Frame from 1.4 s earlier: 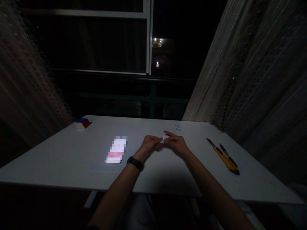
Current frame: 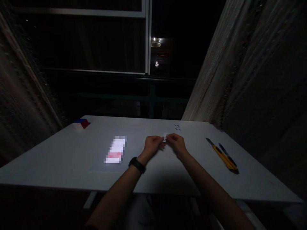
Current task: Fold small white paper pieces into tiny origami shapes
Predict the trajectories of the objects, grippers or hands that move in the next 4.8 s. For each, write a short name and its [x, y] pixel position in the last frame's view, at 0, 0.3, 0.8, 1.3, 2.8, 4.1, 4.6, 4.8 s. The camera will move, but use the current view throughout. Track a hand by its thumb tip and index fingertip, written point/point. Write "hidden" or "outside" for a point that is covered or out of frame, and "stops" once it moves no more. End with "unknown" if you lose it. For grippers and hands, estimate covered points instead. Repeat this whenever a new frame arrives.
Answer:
left hand: [165, 138]/[164, 141] [167, 140]/[166, 142] [165, 140]/[164, 140] [165, 140]/[163, 140] [168, 142]/[164, 147] [140, 132]/[132, 128] [163, 135]/[164, 146] [166, 138]/[167, 148]

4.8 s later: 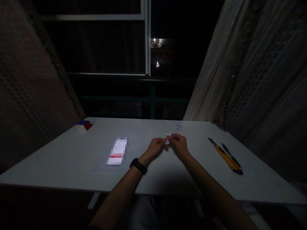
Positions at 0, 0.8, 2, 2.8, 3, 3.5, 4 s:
right hand: [167, 137]/[169, 139] [169, 135]/[170, 139] [169, 135]/[171, 137] [168, 136]/[171, 136] [168, 137]/[172, 136] [168, 137]/[172, 135] [169, 135]/[174, 132]

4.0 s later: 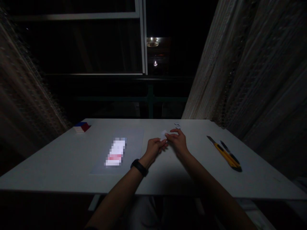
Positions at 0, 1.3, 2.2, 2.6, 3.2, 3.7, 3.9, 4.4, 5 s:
small folded white paper: [164, 135] [166, 136] [165, 138] [162, 140] [164, 143] [165, 143] [164, 143] [166, 144] [160, 141]
left hand: [167, 140]/[166, 143] [168, 141]/[167, 144] [167, 142]/[164, 144] [161, 138]/[160, 139] [163, 140]/[161, 140] [165, 140]/[163, 141] [164, 140]/[162, 144] [167, 142]/[163, 143] [163, 140]/[160, 142]
right hand: [166, 134]/[171, 132] [165, 136]/[168, 131] [166, 136]/[169, 132] [164, 141]/[166, 138] [162, 145]/[164, 145] [161, 146]/[166, 145] [161, 147]/[164, 143] [162, 147]/[166, 141] [166, 150]/[164, 143]

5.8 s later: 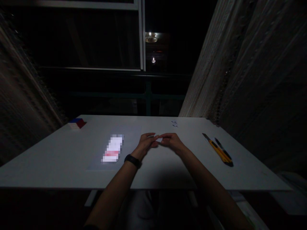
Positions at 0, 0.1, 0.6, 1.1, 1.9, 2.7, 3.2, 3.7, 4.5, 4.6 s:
left hand: [160, 136]/[156, 134] [160, 136]/[156, 133] [159, 137]/[156, 131] [158, 135]/[158, 136] [159, 135]/[159, 134] [160, 138]/[159, 134] [159, 139]/[159, 135] [160, 138]/[159, 136] [161, 141]/[160, 138] [161, 141]/[160, 139]

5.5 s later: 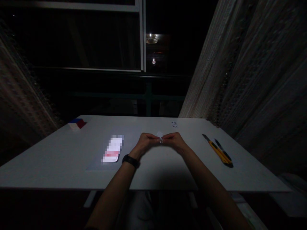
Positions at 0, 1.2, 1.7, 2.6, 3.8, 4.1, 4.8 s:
left hand: [161, 141]/[160, 139] [160, 140]/[160, 134] [160, 142]/[161, 135] [161, 141]/[161, 136] [161, 141]/[161, 135] [160, 140]/[159, 134] [160, 140]/[159, 131]
right hand: [162, 142]/[161, 138] [162, 145]/[161, 141] [163, 145]/[162, 141] [162, 141]/[163, 140] [161, 139]/[162, 139] [164, 135]/[163, 135] [161, 138]/[163, 133]

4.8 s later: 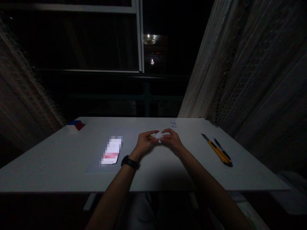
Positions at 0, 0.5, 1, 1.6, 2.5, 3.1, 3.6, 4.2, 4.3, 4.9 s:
small folded white paper: [159, 136] [160, 136] [158, 143] [159, 140] [159, 141] [156, 139] [157, 140] [158, 140] [158, 139] [156, 134]
left hand: [160, 141]/[158, 132] [159, 142]/[156, 128] [160, 138]/[156, 137] [160, 138]/[156, 139] [160, 139]/[155, 139] [158, 139]/[154, 136] [160, 139]/[155, 135] [159, 138]/[157, 138] [159, 137]/[158, 138] [155, 134]/[155, 140]
right hand: [161, 139]/[163, 133] [159, 139]/[166, 136] [157, 144]/[163, 137] [156, 144]/[160, 137] [156, 146]/[160, 137] [157, 145]/[159, 137] [158, 143]/[163, 137] [158, 142]/[162, 136] [158, 142]/[163, 135] [159, 139]/[160, 134]

